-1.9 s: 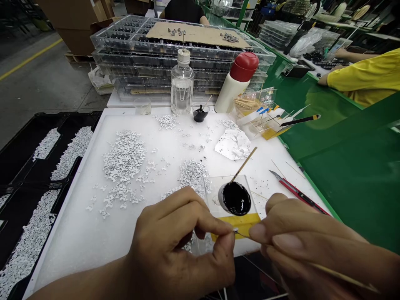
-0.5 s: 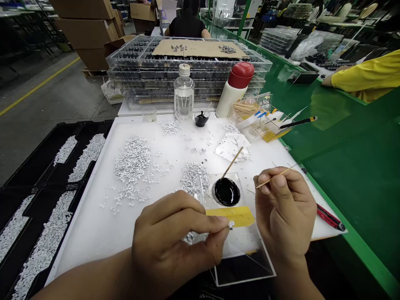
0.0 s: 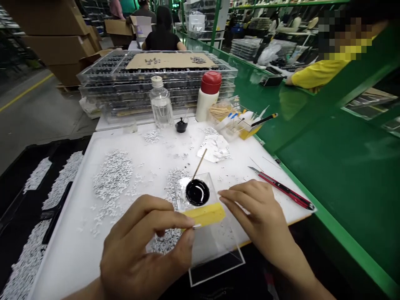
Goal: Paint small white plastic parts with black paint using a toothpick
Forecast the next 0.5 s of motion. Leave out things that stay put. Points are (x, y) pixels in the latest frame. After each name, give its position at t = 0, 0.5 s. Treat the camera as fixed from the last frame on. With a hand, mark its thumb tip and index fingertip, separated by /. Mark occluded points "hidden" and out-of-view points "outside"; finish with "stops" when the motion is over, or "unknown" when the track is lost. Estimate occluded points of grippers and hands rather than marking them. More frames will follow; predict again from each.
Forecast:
small white plastic part: (196, 226) (171, 216)
wooden toothpick: (234, 184) (233, 202)
red utility knife: (283, 188) (278, 180)
left hand: (175, 218)/(188, 225) (170, 210)/(166, 215)
right hand: (222, 195)/(219, 195) (261, 176)/(265, 174)

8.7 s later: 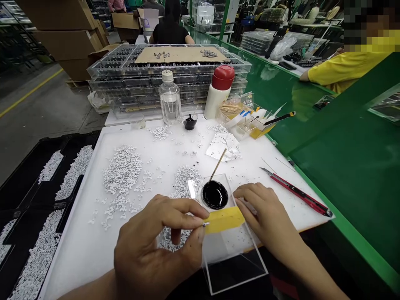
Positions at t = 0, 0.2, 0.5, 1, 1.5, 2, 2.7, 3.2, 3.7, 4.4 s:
small white plastic part: (206, 224) (206, 226) (206, 225) (206, 224) (207, 229) (204, 232) (204, 223) stops
wooden toothpick: hidden (238, 186) (250, 188) (264, 189) (283, 191) (270, 191) (244, 201) (244, 199) stops
left hand: (191, 221)/(197, 230) (191, 222)/(201, 232) (190, 221)/(201, 233) (187, 222)/(195, 234) (189, 226)/(193, 240) (180, 223)/(190, 238) (182, 213)/(190, 224) (185, 213)/(195, 222) (184, 213)/(191, 221) (184, 211)/(191, 221)

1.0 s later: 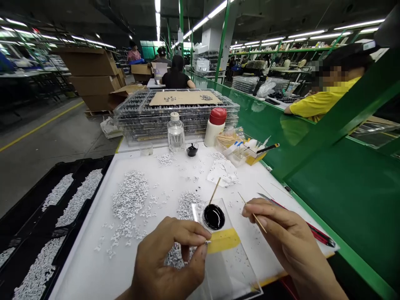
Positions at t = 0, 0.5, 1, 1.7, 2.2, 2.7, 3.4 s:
wooden toothpick: (252, 212) (262, 212) (247, 210) (234, 219) stops
left hand: (193, 241)/(200, 248) (194, 244)/(199, 252) (189, 239)/(196, 249) (189, 232)/(196, 240) (191, 234)/(199, 239) (190, 233)/(197, 239) (190, 231)/(197, 239)

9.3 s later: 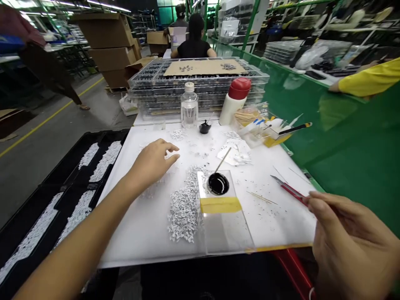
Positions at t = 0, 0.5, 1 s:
wooden toothpick: hidden (273, 155) (260, 131)
crumpled white tissue: (234, 153) (240, 151) (240, 143)
left hand: (180, 155)/(176, 148) (244, 146)/(243, 138) (247, 135)/(244, 130)

